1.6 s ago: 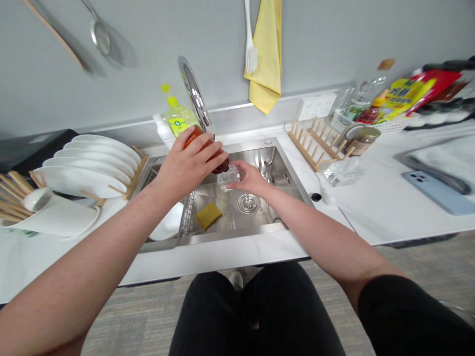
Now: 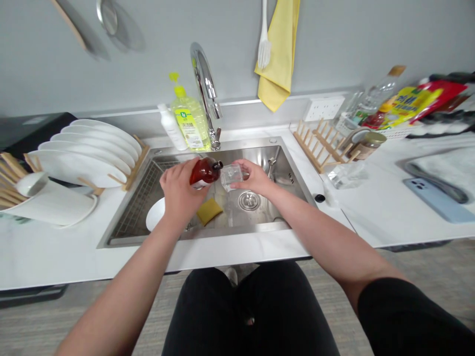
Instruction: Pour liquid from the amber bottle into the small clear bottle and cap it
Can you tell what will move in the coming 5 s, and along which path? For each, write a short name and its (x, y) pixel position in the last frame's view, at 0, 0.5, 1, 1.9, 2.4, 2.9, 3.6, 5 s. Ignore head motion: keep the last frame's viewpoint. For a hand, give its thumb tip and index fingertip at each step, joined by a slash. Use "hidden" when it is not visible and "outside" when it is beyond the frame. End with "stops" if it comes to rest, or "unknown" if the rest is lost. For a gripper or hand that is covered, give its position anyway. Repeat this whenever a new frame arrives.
amber bottle: (201, 173) (191, 208) (198, 209) (197, 206) (194, 208) (141, 263) (143, 258) (206, 307)
small clear square bottle: (232, 176) (242, 180) (308, 219) (375, 208) (378, 210) stops
black screw cap: (320, 198) (320, 198) (320, 198) (320, 198) (320, 198) (320, 198) (320, 198) (283, 316)
left hand: (208, 183)/(200, 161) (205, 215)/(184, 199) (209, 217)/(191, 198) (210, 213)/(189, 194) (209, 215)/(188, 196) (156, 269)/(137, 245) (141, 288)/(104, 271) (219, 341)/(192, 285)
right hand: (229, 188)/(232, 167) (239, 192)/(245, 172) (303, 234)/(314, 205) (359, 206)/(390, 201) (341, 233)/(339, 229) (300, 235)/(297, 231) (308, 234)/(306, 228) (294, 353)/(289, 306)

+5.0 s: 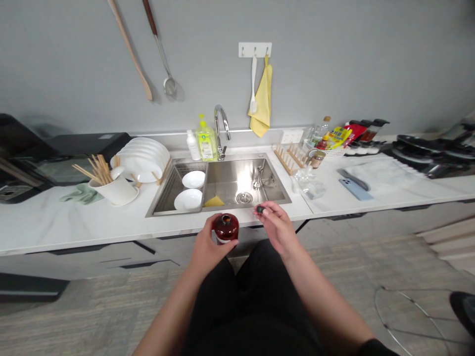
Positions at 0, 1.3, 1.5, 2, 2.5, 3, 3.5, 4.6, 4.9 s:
amber bottle: (225, 229) (241, 243) (245, 243) (242, 250) (243, 244) (336, 206) (340, 182) stops
black screw cap: (260, 210) (247, 237) (252, 239) (247, 240) (244, 233) (350, 195) (349, 173) stops
left hand: (233, 239)/(219, 215) (253, 261)/(242, 228) (253, 262)/(242, 227) (252, 263)/(244, 230) (248, 259)/(242, 226) (228, 220)/(225, 208) (228, 213)/(226, 204) (226, 213)/(225, 206) (249, 219)/(253, 205)
right hand: (262, 211)/(262, 206) (245, 244)/(239, 229) (244, 247)/(242, 231) (246, 246)/(237, 232) (244, 264)/(245, 225) (332, 206)/(348, 190) (337, 182)/(353, 174) (291, 194)/(290, 189) (267, 215)/(261, 209)

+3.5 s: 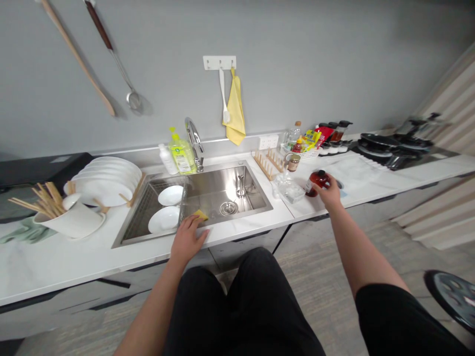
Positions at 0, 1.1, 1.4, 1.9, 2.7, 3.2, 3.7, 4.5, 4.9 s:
small clear square bottle: (292, 192) (292, 192) (292, 192) (292, 192) (294, 191) (269, 208) (227, 253) (229, 290) (233, 310)
white pump cap with tube: hidden hidden (233, 219) (215, 238) (182, 246) (202, 226) (208, 237) (221, 295) (233, 330)
left hand: (207, 230)/(205, 220) (205, 230)/(203, 222) (226, 236)/(228, 221) (215, 239)/(215, 225) (192, 245)/(186, 238) (207, 229)/(202, 212) (216, 236)/(212, 219) (235, 285)/(235, 258) (233, 318)/(227, 256)
right hand: (313, 184)/(327, 174) (271, 201)/(270, 196) (245, 230)/(239, 223) (249, 236)/(252, 219) (288, 196)/(302, 189) (263, 215)/(274, 199) (226, 266)/(232, 236) (223, 308)/(230, 260) (228, 332)/(235, 270)

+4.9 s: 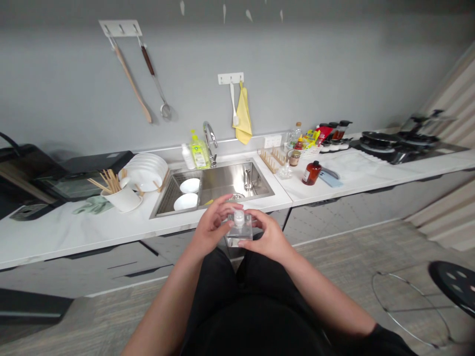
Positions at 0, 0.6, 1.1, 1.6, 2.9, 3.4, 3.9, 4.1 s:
small clear square bottle: (239, 230) (238, 242) (240, 236) (242, 232) (263, 203) (290, 179) stops
white pump cap with tube: (238, 217) (236, 230) (237, 226) (241, 222) (265, 197) (293, 174) stops
left hand: (239, 226)/(235, 197) (234, 238)/(231, 202) (239, 235)/(235, 204) (238, 227)/(238, 199) (231, 208)/(230, 197) (217, 204)/(214, 197) (214, 203)/(214, 198) (210, 203)/(214, 199)
right hand: (236, 245)/(241, 213) (237, 260)/(239, 222) (238, 255)/(241, 221) (241, 249)/(242, 216) (261, 208)/(268, 196) (285, 182)/(298, 177) (269, 187)/(272, 187) (244, 200)/(247, 201)

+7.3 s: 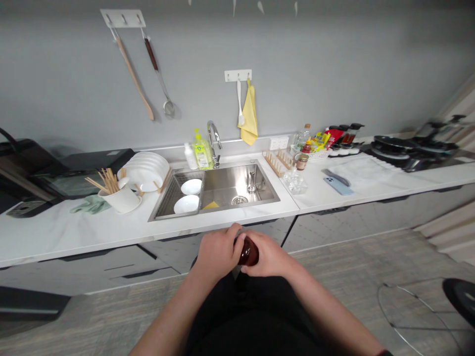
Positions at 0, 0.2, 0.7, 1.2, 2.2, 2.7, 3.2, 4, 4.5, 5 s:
amber bottle: (249, 253) (250, 249) (257, 234) (277, 201) stops
small clear square bottle: (298, 185) (298, 185) (298, 185) (298, 185) (298, 185) (299, 185) (314, 211) (236, 257) (241, 262) (237, 260)
black screw cap: hidden hidden (201, 230) (148, 227) (135, 217) stops
white pump cap with tube: (301, 179) (301, 179) (301, 179) (301, 179) (301, 179) (302, 179) (319, 205) (238, 249) (241, 251) (235, 250)
left hand: (241, 236)/(241, 232) (239, 235)/(239, 234) (213, 225)/(212, 230) (158, 221)/(151, 222) (138, 220)/(127, 214) (137, 224)/(131, 218) (143, 218)/(133, 213) (245, 273)/(233, 247) (251, 278)/(240, 251) (246, 276)/(235, 248)
right hand: (247, 266)/(240, 242) (247, 266)/(240, 242) (251, 247)/(254, 221) (269, 204)/(280, 193) (279, 207)/(294, 193) (290, 187)/(308, 182) (306, 214)/(316, 208) (233, 263)/(240, 243) (238, 259)/(239, 251) (238, 257)/(237, 238)

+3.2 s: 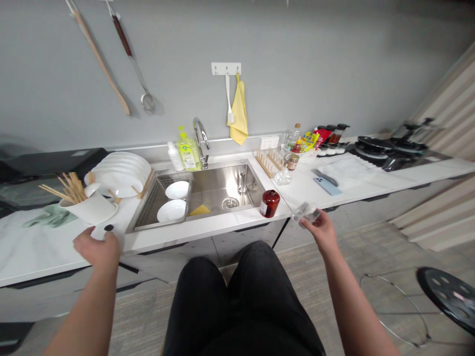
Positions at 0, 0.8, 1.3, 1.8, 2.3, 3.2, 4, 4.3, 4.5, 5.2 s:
small clear square bottle: (307, 215) (227, 277) (234, 280) (229, 280) (228, 276) (234, 277) (218, 254) (211, 241) (208, 232) (211, 221)
white pump cap with tube: (312, 209) (230, 269) (233, 274) (225, 274) (226, 270) (232, 269) (256, 225) (247, 213) (242, 208) (227, 204)
left hand: (117, 232)/(104, 227) (239, 292)/(225, 260) (245, 297)/(233, 265) (240, 297)/(227, 263) (239, 295)/(226, 262) (243, 296)/(229, 260) (227, 269)/(216, 245) (219, 252)/(210, 234) (215, 242)/(205, 227) (215, 230)/(206, 215)
right hand: (299, 219)/(308, 210) (225, 285)/(232, 260) (230, 280)/(232, 270) (230, 278)/(228, 255) (231, 278)/(232, 230) (238, 277)/(233, 234) (259, 226)/(261, 211) (252, 214)/(254, 206) (246, 209)/(248, 203) (230, 207)/(233, 204)

